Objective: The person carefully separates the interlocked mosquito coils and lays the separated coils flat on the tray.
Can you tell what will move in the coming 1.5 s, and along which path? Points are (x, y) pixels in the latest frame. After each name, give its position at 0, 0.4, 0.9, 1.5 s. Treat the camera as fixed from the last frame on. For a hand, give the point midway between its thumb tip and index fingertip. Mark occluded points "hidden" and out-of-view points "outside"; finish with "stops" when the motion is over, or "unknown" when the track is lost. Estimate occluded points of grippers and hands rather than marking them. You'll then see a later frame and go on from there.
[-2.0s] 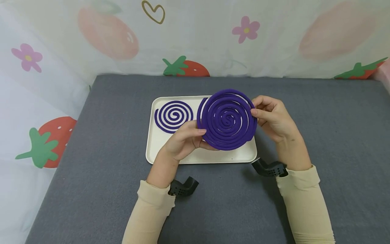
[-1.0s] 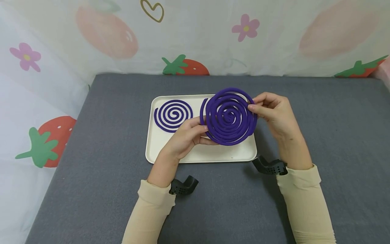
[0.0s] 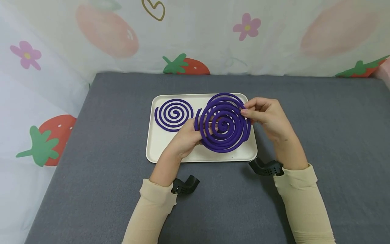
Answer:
right hand: (238, 112) (237, 113) (232, 120) unknown

